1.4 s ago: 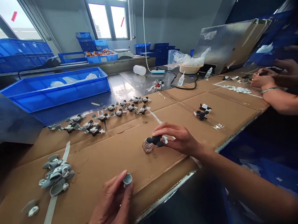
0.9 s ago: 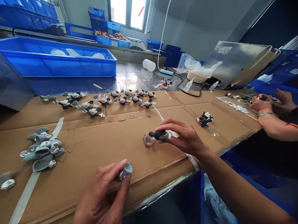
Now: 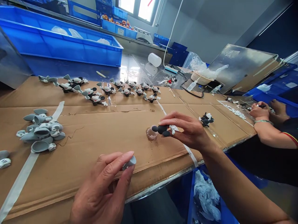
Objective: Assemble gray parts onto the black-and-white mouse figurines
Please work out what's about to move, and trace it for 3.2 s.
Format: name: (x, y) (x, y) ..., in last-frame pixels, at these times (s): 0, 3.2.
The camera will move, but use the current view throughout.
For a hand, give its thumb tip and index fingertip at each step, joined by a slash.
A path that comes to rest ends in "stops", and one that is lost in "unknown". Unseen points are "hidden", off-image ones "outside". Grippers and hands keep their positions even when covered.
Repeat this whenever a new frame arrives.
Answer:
black-and-white mouse figurine: (164, 129) (161, 170)
gray cone-shaped part: (130, 162) (133, 183)
left hand: (128, 164)/(134, 155) (141, 177)/(126, 172)
right hand: (164, 129)/(157, 127) (162, 188)/(153, 168)

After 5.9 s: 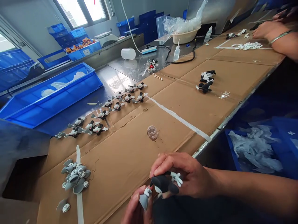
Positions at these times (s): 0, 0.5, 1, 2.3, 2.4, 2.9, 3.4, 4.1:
black-and-white mouse figurine: (164, 183) (162, 184) (163, 186) stops
right hand: (163, 196)/(158, 179) (160, 194)/(156, 181) (161, 196)/(156, 183) (166, 213)/(161, 188) (165, 209)/(161, 188) (164, 207)/(161, 188) (166, 215)/(159, 187) (168, 216)/(161, 188)

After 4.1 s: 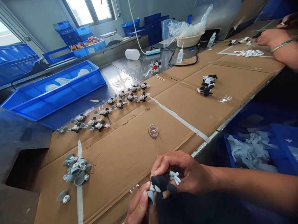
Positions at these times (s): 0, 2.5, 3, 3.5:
black-and-white mouse figurine: (163, 182) outside outside outside
gray cone-shaped part: (151, 195) hidden outside hidden
right hand: (166, 208)/(160, 182) outside outside outside

